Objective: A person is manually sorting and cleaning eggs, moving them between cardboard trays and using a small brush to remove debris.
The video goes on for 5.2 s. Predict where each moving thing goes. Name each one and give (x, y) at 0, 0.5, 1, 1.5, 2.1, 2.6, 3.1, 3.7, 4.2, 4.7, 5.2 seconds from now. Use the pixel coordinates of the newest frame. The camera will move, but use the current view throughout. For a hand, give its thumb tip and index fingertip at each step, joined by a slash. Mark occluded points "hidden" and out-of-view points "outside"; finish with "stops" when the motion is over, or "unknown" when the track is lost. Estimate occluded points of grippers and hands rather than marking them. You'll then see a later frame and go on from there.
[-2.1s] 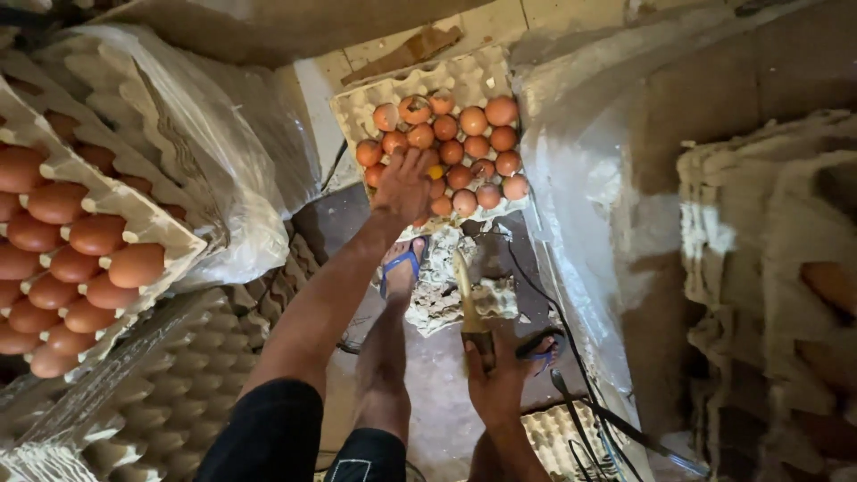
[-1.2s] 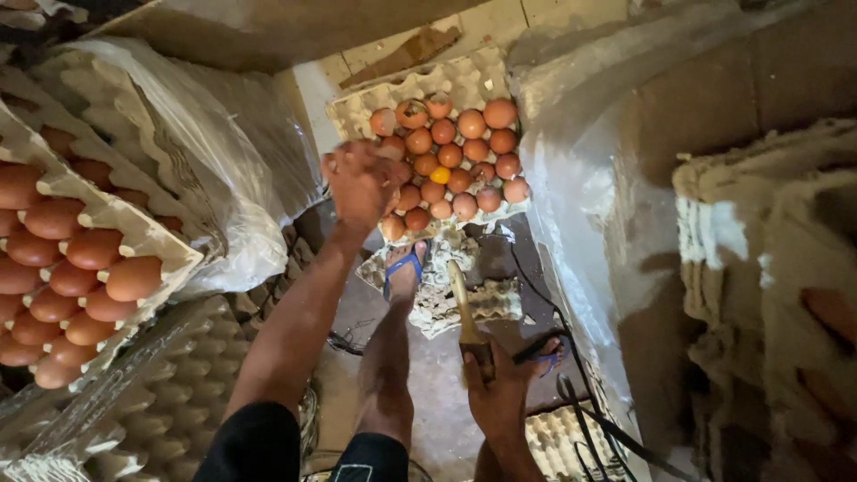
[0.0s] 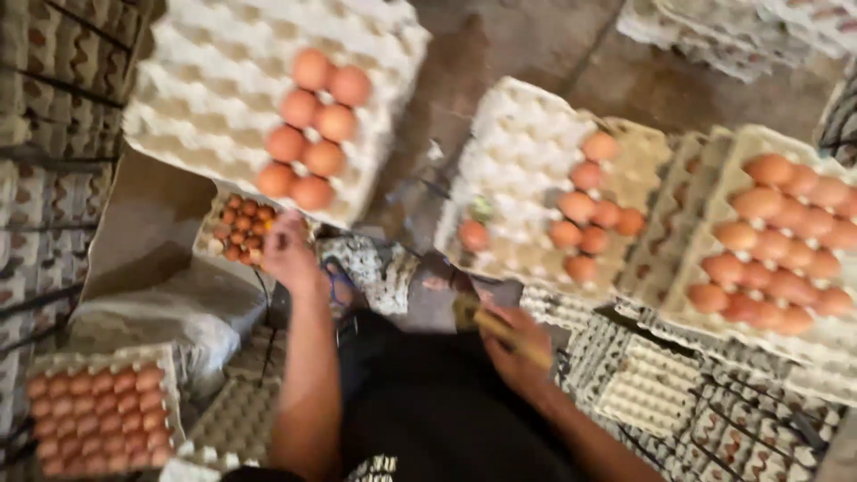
wooden-handled brush: (495, 328) (636, 308) (637, 303) (646, 287) (450, 284) (448, 294) (447, 299) (466, 309) (706, 327) (736, 330) (721, 349)
cracked brown egg: (473, 236) (479, 233) (472, 233) (466, 229) (315, 261) (266, 211) (229, 174) hidden hidden hidden hidden
soiled brown egg: (587, 175) (587, 175) (587, 175) (587, 175) (587, 175) (587, 175) (587, 175) (587, 175) (587, 175) (573, 166) (554, 156)
left hand: (291, 220)/(295, 220) (485, 246)/(483, 219) (480, 242)/(478, 218) (467, 225)/(455, 212) (302, 270)/(302, 262) (234, 197)/(225, 190) (244, 185)/(232, 174) (408, 285)/(385, 263) (586, 185)/(579, 168) (577, 171)/(572, 152) (547, 140)/(548, 134)
right hand: (483, 332)/(493, 306) (608, 312)/(623, 295) (611, 306)/(629, 291) (607, 293)/(622, 279) (429, 304)/(439, 293) unknown

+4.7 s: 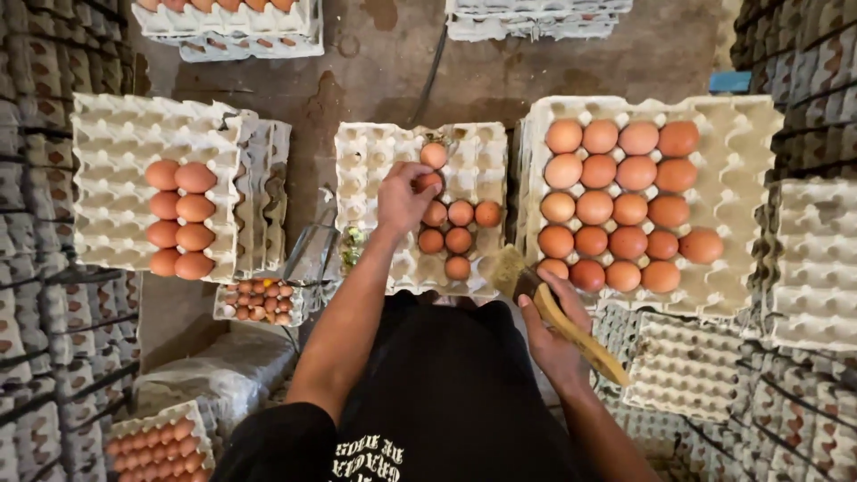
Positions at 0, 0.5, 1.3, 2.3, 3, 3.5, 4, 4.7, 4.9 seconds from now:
wooden-handled brush: (553, 311) (537, 333) (573, 330) (586, 327) (488, 237) (766, 349) (852, 338) (743, 341) (735, 353)
soiled brown egg: (430, 183) (400, 182) hidden (402, 187) stops
brown egg: (433, 155) (433, 155) (436, 155) (416, 155) (418, 230) (627, 227) (705, 215) stops
left hand: (437, 186)/(428, 170) (387, 171)/(395, 164) (443, 168)/(438, 154) (414, 160)/(420, 132) (414, 209)/(425, 209) (645, 249)/(646, 208) (670, 229)/(667, 237) (485, 227)/(494, 209) (468, 204)/(474, 188)
right hand: (526, 295)/(542, 270) (513, 316)/(534, 293) (547, 317)/(564, 292) (556, 311)/(578, 286) (455, 233)/(452, 211) (752, 316)/(753, 288) (845, 309)/(852, 288) (737, 309)/(738, 285) (727, 320)/(733, 295)

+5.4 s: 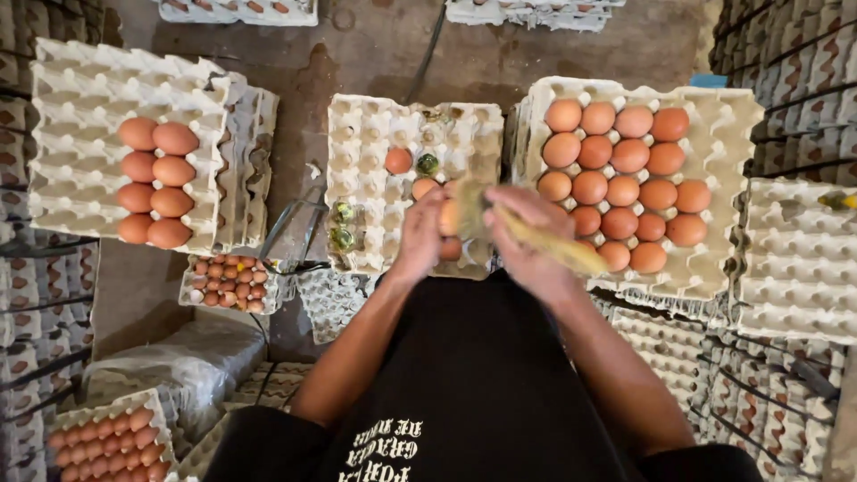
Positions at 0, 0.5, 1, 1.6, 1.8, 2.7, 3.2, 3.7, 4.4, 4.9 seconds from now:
wooden-handled brush: (520, 230) (572, 257) (586, 253) (448, 206) (443, 216) (508, 238) (783, 351) (825, 384) (675, 262) (648, 286)
brown egg: (449, 216) (409, 234) (376, 250) (363, 260) (363, 247) (410, 234) hidden hidden (697, 136) (697, 136)
brown egg: hidden (424, 219) (387, 218) (376, 222) (374, 213) (425, 198) (698, 165) stops
brown egg: (454, 193) (454, 193) (454, 193) (454, 193) (454, 193) (454, 193) (454, 193) (454, 193) (456, 195) (429, 184)
left hand: (437, 198)/(466, 196) (435, 229)/(415, 216) (372, 214)/(385, 213) (381, 241)/(369, 202) (378, 229)/(373, 193) (416, 212)/(425, 184) (687, 181)/(694, 158) (744, 125)/(769, 76) (458, 205)/(454, 196) (422, 179)/(427, 161)
right hand: (486, 217)/(486, 200) (539, 230)/(547, 215) (558, 225)/(562, 207) (415, 215)/(409, 189) (408, 223)/(398, 199) (472, 234)/(466, 212) (757, 311)/(792, 305) (822, 354)/(830, 340) (643, 237)/(670, 212) (614, 259)/(644, 238)

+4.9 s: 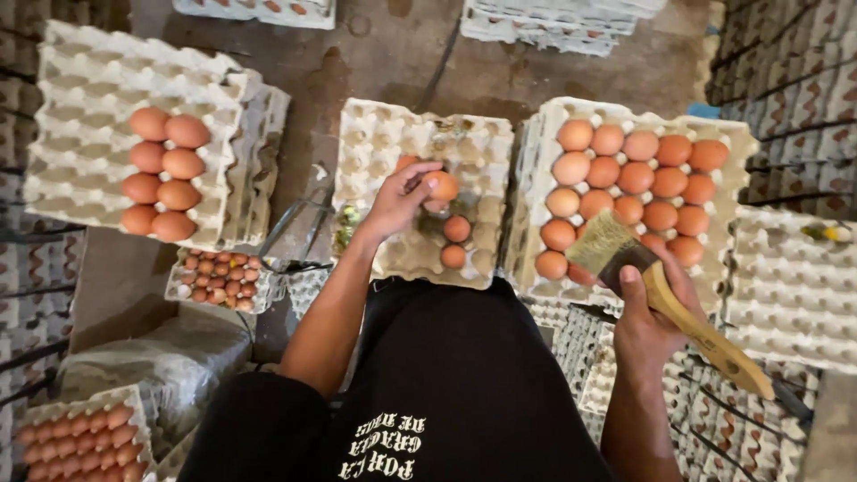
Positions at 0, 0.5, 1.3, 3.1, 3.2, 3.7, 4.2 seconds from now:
wooden-handled brush: (662, 295) (619, 260) (542, 225) (365, 260) hidden hidden hidden
brown egg: (442, 186) (397, 188) (396, 196) (214, 285) (203, 294) (202, 212) (183, 211)
left hand: (436, 180)/(442, 163) (392, 199)/(387, 173) (388, 204)/(383, 191) (222, 292)/(217, 281) (208, 293)/(201, 290) (213, 214)/(216, 217) (223, 252)/(214, 248)
right hand: (629, 267)/(659, 248) (576, 239)/(605, 214) (500, 226)/(519, 199) (362, 215)/(375, 235) (315, 217)/(323, 235) (262, 199)/(261, 210) (287, 181)/(286, 182)

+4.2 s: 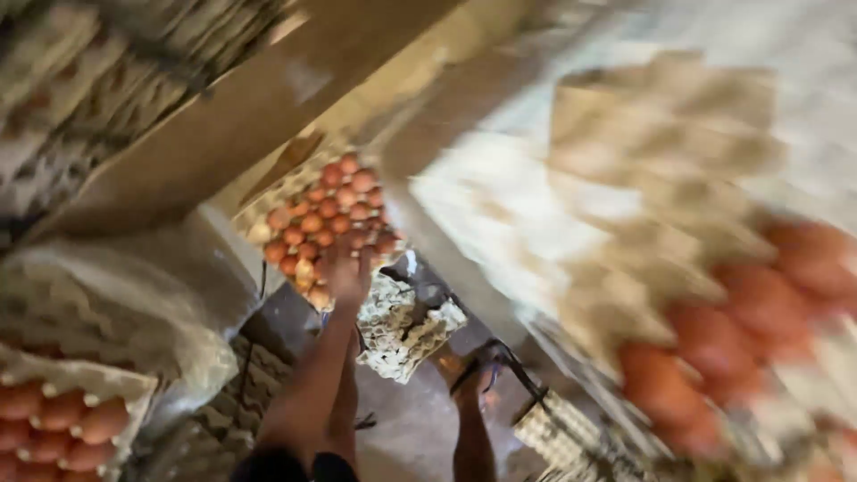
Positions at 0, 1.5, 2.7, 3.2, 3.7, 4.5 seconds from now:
soiled brown egg: hidden (837, 467) (792, 477) stops
left hand: (363, 252)/(355, 239) outside/(851, 447) outside outside outside outside
right hand: (606, 307)/(595, 300) outside outside outside outside outside

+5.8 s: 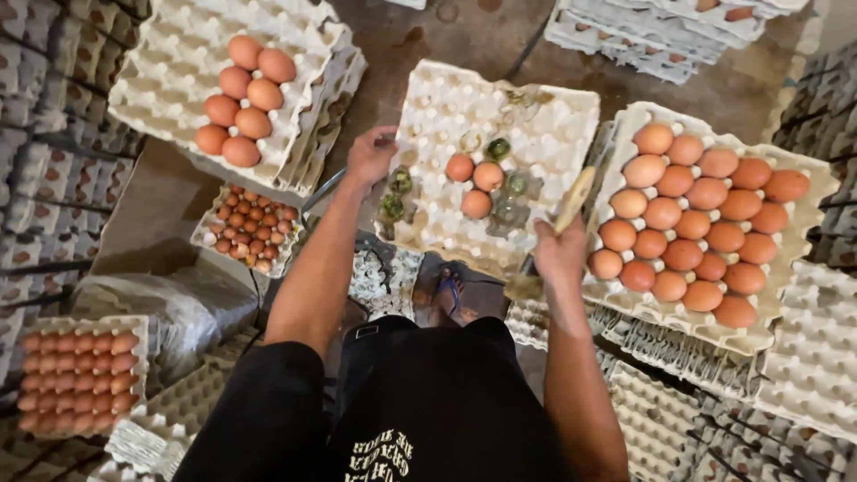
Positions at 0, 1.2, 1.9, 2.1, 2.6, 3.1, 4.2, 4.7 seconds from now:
wooden-handled brush: (556, 230) (263, 136) (280, 230) (288, 231) (298, 266) (308, 265) (343, 213) (321, 233)
stained cardboard egg tray: (487, 167) (129, 176) (211, 258) (218, 246) (244, 228) (244, 218) (246, 209) (246, 209)
right hand: (540, 219)/(564, 200) (227, 159)/(204, 89) (270, 239)/(280, 237) (275, 238)/(285, 236) (282, 260)/(295, 256) (291, 254)/(309, 246) (335, 215)/(336, 213) (315, 237)/(315, 232)

